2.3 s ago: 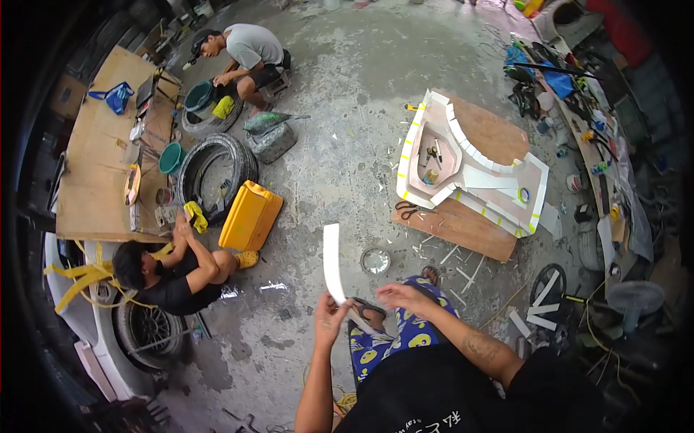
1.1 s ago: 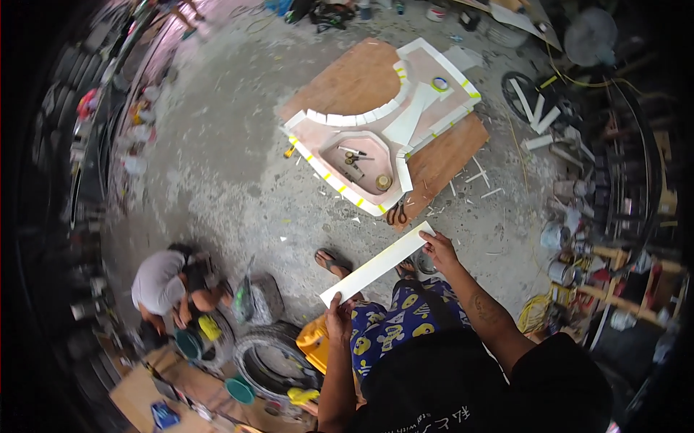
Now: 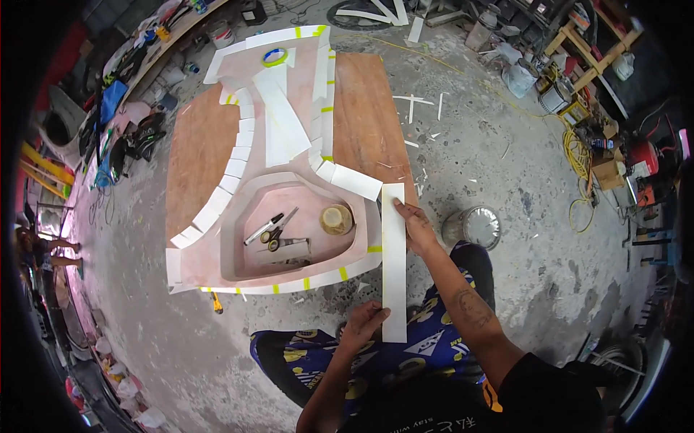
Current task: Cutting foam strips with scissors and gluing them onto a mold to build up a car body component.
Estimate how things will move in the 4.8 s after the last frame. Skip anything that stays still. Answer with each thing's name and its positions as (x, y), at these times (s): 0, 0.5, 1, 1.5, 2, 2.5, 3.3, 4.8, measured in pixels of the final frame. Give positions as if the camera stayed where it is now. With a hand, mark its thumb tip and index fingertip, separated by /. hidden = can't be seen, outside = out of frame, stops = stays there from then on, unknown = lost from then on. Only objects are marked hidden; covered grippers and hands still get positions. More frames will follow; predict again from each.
long white foam strip: (395, 263) (388, 267) (381, 265) (376, 264) (375, 257) stops
left hand: (388, 312)/(387, 312) (386, 315)/(388, 311) (383, 311)/(383, 308) (376, 309)/(377, 308) (373, 301)/(375, 299) (371, 302)/(374, 298) (379, 301)/(380, 298) (372, 300)/(374, 297)
right hand: (395, 200)/(386, 206) (387, 197)/(376, 204) (377, 196)/(367, 200) (375, 194)/(364, 198) (375, 187)/(363, 188) (374, 187)/(363, 187) (377, 184)/(365, 187) (377, 179)/(363, 183)

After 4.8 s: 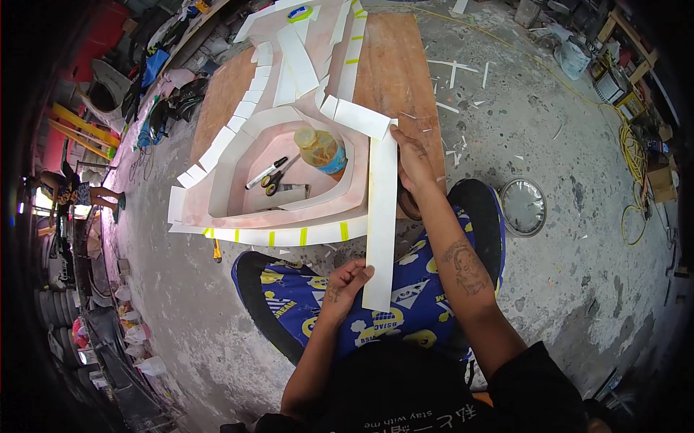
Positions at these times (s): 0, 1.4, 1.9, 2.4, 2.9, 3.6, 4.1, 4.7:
long white foam strip: (382, 219) (462, 225) (566, 246) (584, 316) (532, 246) (478, 264) (465, 278) (435, 231)
large black-handled scissors: (406, 198) (406, 198) (410, 184) (432, 174) (433, 196) (388, 265) (391, 268) (339, 327)
left hand: (371, 269)/(376, 267) (431, 279)/(432, 281) (425, 189)/(410, 184) (421, 190)/(417, 188) (418, 235)/(412, 221) (356, 288)/(361, 269) (360, 285)/(363, 275) (325, 348)/(321, 335)
right hand: (393, 125)/(379, 132) (477, 168)/(466, 167) (564, 212)/(550, 208) (586, 291)/(576, 258) (482, 223)/(475, 218) (448, 251)/(444, 217) (447, 261)/(441, 224) (431, 175)/(441, 143)

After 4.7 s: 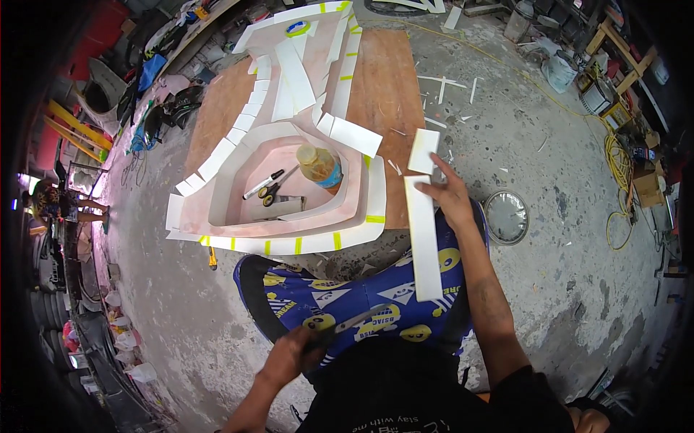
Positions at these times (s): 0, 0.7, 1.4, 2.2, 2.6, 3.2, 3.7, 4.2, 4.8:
long white foam strip: (423, 238) (391, 214) (402, 192) (404, 209) stops
short white foam piece: (424, 152) (420, 145) (426, 153) (382, 172) (379, 167) stops
large black-handled scissors: (334, 330) (335, 343) (355, 334) hidden hidden hidden hidden hidden hidden
left hand: (320, 350)/(317, 338) (322, 339)/(320, 332) (399, 229)/(402, 237) (378, 193)/(383, 204) (380, 188)/(385, 198) (378, 184)/(381, 194) stops
right hand: (419, 188)/(429, 158) (418, 161)/(427, 148) (421, 174)/(428, 159) (382, 181)/(395, 157) (388, 151)/(386, 148) (386, 147)/(383, 147) (385, 140)/(380, 142) stops

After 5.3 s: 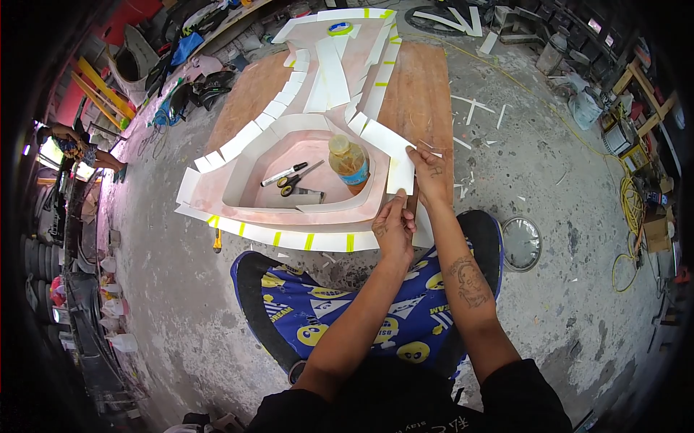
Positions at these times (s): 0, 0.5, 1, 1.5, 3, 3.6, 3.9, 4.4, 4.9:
large black-handled scissors: hidden hidden hidden hidden (335, 349) (326, 354) (323, 354) (298, 342) (308, 266)
left hand: (402, 193)/(402, 200) (401, 192)/(404, 203) (401, 193)/(404, 202) (401, 192)/(403, 203) (331, 348)/(329, 335) (314, 373)/(310, 357) (311, 377)/(300, 363) (287, 366)/(291, 353) (295, 304)/(281, 290)

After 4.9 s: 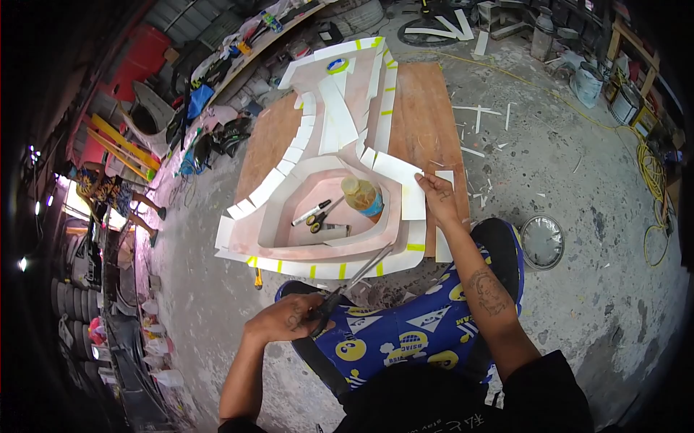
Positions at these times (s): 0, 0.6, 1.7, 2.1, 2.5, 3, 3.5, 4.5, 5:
short white foam piece: (413, 198) (413, 197) (443, 257) (447, 270) (440, 279) (436, 283) stops
large black-handled scissors: (342, 291) (347, 292) (371, 279) (370, 287) stops
left hand: (331, 326)/(318, 314) (332, 327)/(328, 313) (344, 309)/(344, 299) (338, 310)/(338, 303) (347, 312)/(350, 302) (345, 312)/(348, 301) stops
right hand: (418, 175)/(414, 177) (415, 175)/(411, 177) (446, 230)/(440, 232) (452, 242)/(442, 242) (446, 250)/(436, 249) (443, 252)/(434, 257) (439, 255)/(430, 262) (442, 254)/(429, 258) (448, 255)/(430, 255)

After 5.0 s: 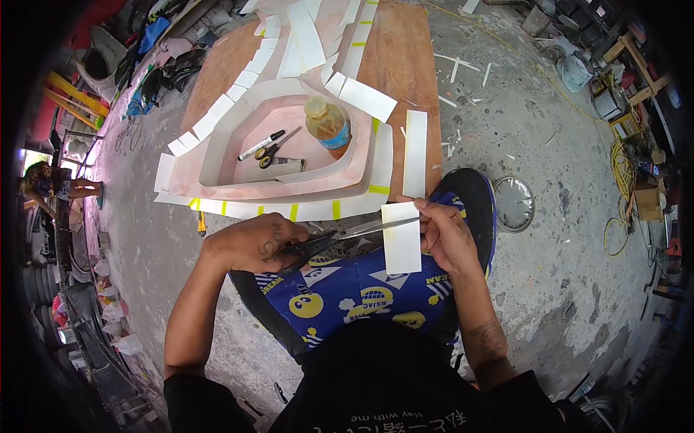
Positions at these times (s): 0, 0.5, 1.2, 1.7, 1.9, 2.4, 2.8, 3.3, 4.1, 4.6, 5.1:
long white foam strip: (415, 154) (415, 154) (415, 154) (415, 154) (415, 154) (422, 134) (410, 85) stops
short white foam piece: (401, 237) (402, 237) (405, 230) (472, 211) (474, 201) (477, 179) (472, 177) (449, 191) (437, 181) stops
large black-handled scissors: (337, 236) (335, 236) (339, 232) (415, 190) (418, 136) (428, 156) (423, 92) stops
left hand: (295, 263)/(300, 253) (296, 262)/(301, 254) (299, 262)/(306, 250) (410, 219)/(396, 228) (423, 156)/(410, 165) (422, 183)/(412, 177) (419, 116)/(408, 107) (428, 163)/(429, 159) (428, 186)/(433, 172) stops
right hand: (422, 204)/(399, 201) (422, 204)/(400, 201) (420, 224)/(409, 212) (471, 210)/(478, 199) (476, 199)/(484, 185) (481, 175)/(488, 168) (478, 175)/(489, 167) (453, 181)/(455, 176) (438, 175)/(447, 158) stops

